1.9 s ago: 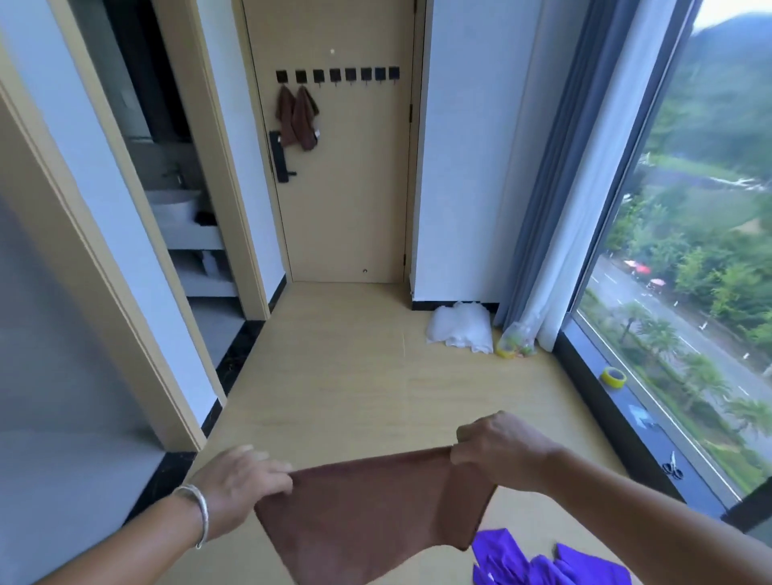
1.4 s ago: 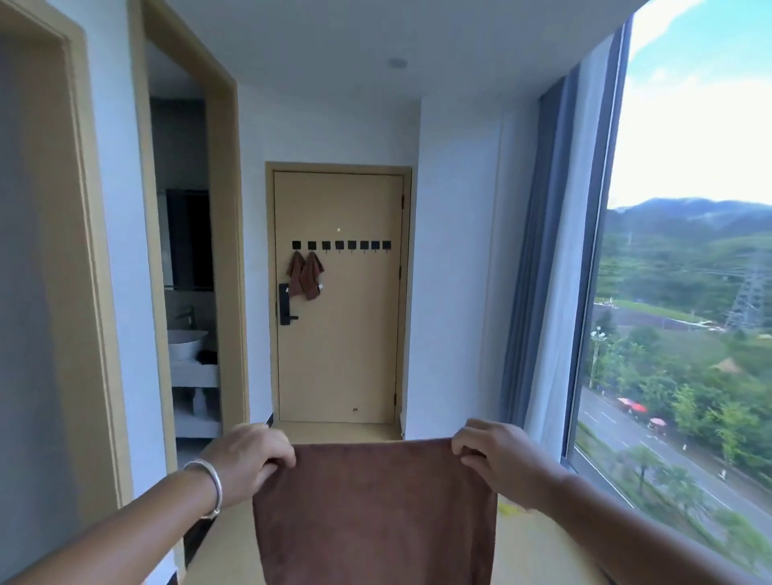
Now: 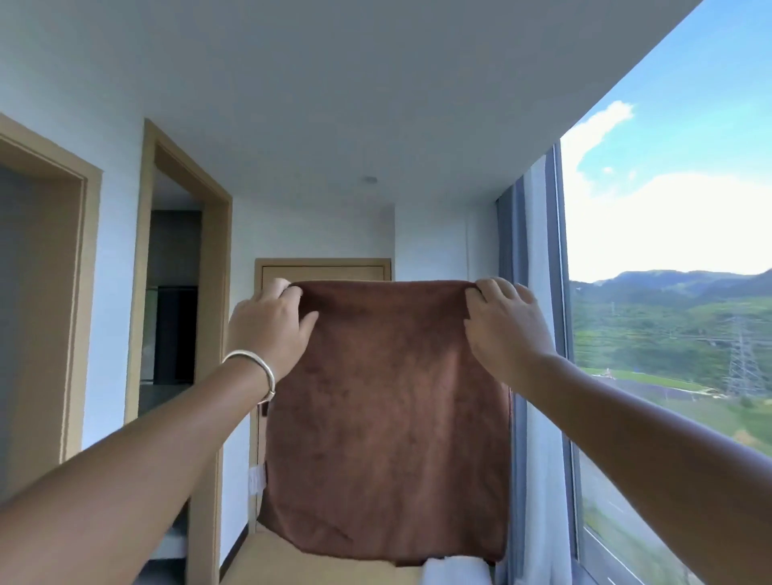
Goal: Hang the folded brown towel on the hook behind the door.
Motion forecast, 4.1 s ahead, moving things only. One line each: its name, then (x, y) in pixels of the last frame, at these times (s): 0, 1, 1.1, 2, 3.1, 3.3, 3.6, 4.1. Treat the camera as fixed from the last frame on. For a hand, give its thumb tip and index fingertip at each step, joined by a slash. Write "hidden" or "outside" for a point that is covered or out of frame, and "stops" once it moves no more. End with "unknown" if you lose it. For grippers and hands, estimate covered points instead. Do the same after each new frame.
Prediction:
brown towel: (386, 420) (364, 433) (357, 421) (363, 388) (340, 364) (337, 363) (337, 362) (328, 356)
left hand: (312, 310)/(297, 302) (300, 359)/(306, 358) (297, 355)/(302, 355) (318, 346)/(324, 347) (309, 340)/(313, 342) (308, 341)/(312, 342) stops
right hand: (475, 318)/(473, 305) (435, 362)/(420, 356) (423, 356)/(409, 351) (401, 342)/(390, 339) (368, 337)/(361, 337) (364, 338)/(357, 337) (358, 335)/(352, 334) (345, 338)/(337, 337)

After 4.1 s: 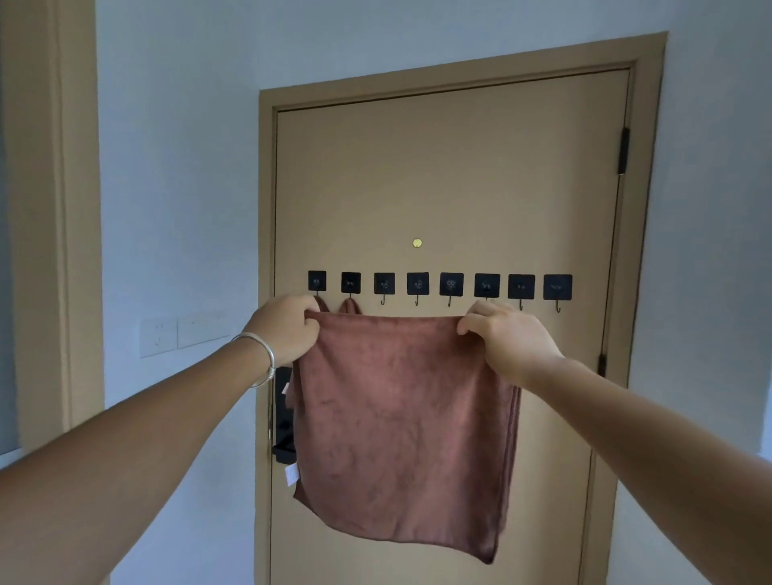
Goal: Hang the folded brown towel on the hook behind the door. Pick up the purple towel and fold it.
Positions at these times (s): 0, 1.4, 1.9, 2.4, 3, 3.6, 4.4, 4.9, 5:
brown towel: (404, 432) (376, 342) (370, 341) (372, 353) (367, 353) (372, 357) (372, 357) (372, 357) hidden
left hand: (306, 319)/(319, 325) (349, 296)/(366, 292) (356, 304)/(369, 302) (376, 329)/(378, 322) (382, 328)/(378, 304) (391, 317)/(391, 296) (462, 334)/(469, 308) (491, 391)/(514, 353) (495, 410)/(525, 366)
right hand: (499, 332)/(458, 323) (403, 293)/(390, 290) (401, 304)/(397, 302) (397, 321)/(396, 317) (391, 331)/(390, 317) (410, 331)/(407, 312) (470, 348)/(482, 327) (479, 410)/(503, 381) (481, 434)/(506, 400)

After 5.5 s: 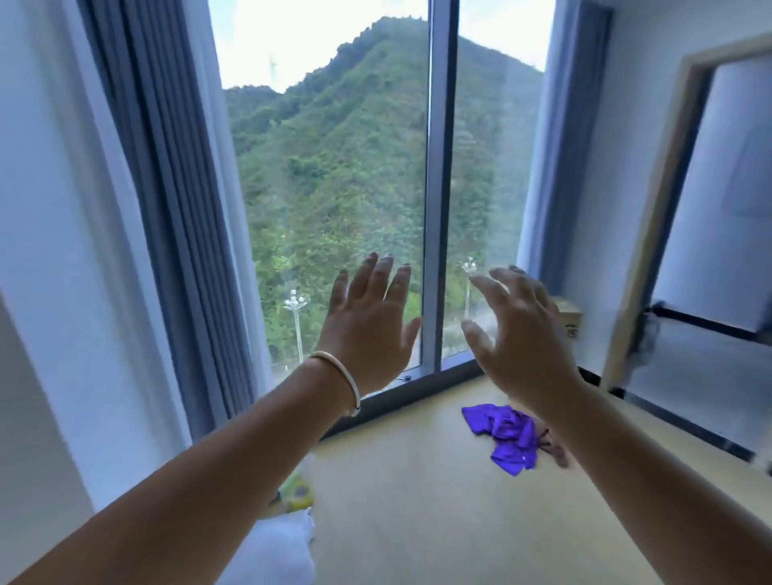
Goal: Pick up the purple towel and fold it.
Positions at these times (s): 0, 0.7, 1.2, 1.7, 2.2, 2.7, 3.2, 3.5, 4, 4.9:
left hand: (419, 313)/(404, 257) outside outside outside outside outside outside outside (745, 227)/(731, 214) (616, 246)/(603, 236)
right hand: (467, 325)/(475, 281) outside outside outside outside outside outside outside (757, 228)/(752, 218) (623, 246)/(613, 238)

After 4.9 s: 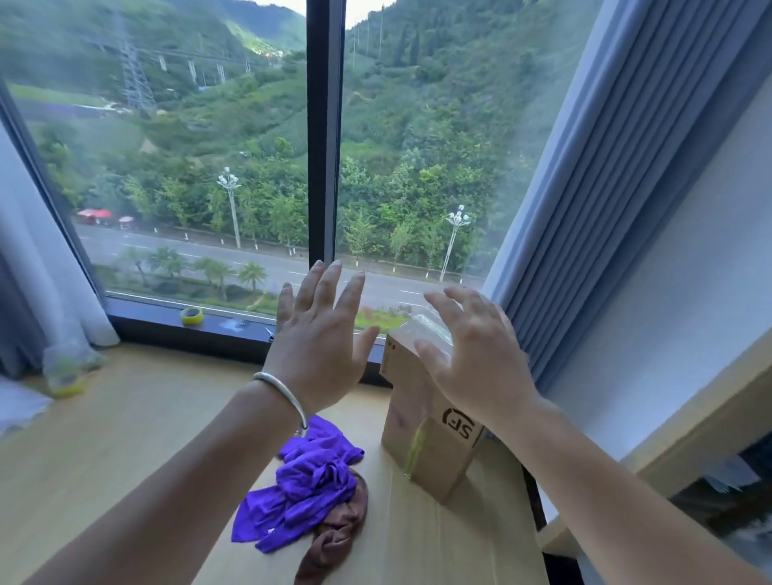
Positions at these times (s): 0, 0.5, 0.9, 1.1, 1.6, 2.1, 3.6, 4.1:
purple towel: (289, 501) (289, 501) (289, 501) (289, 501) (289, 501) (289, 501) (287, 482) (279, 472)
left hand: (373, 321)/(357, 266) (318, 299)/(297, 259) (289, 329)/(265, 302) (286, 362)/(262, 340) (284, 456)/(269, 445) (248, 526)/(244, 524) (271, 492)/(273, 486) (263, 502)/(267, 497)
right hand: (417, 338)/(428, 290) (347, 308)/(350, 278) (318, 328)/(311, 308) (315, 357)/(307, 342) (314, 437)/(308, 425) (285, 495)/(277, 487) (252, 465)/(253, 462) (249, 440)/(251, 438)

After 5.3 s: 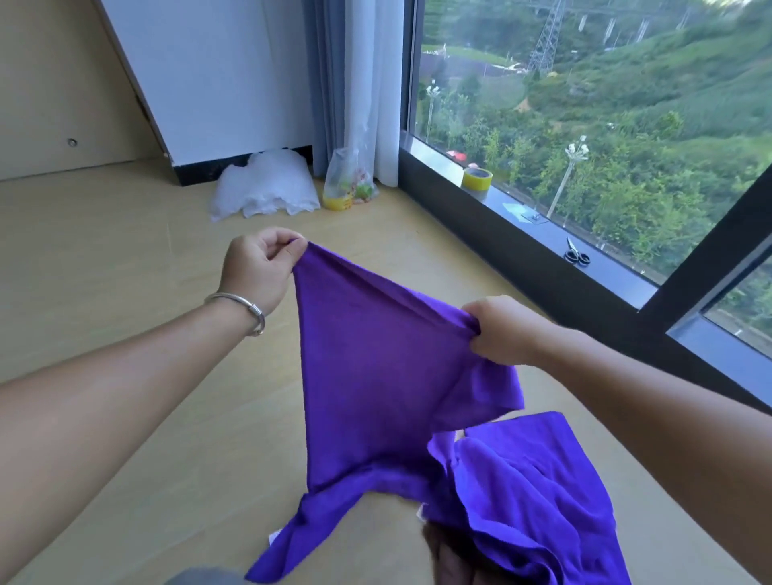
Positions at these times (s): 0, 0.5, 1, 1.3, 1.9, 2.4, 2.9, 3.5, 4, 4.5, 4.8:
purple towel: (374, 386) (199, 196) outside outside outside outside outside outside outside outside outside
left hand: (302, 242)/(306, 245) outside outside unknown
right hand: (486, 337)/(478, 341) (395, 123)/(375, 133) outside (171, 509)/(151, 514) outside outside (297, 552)/(291, 530) outside/(236, 545) outside outside outside

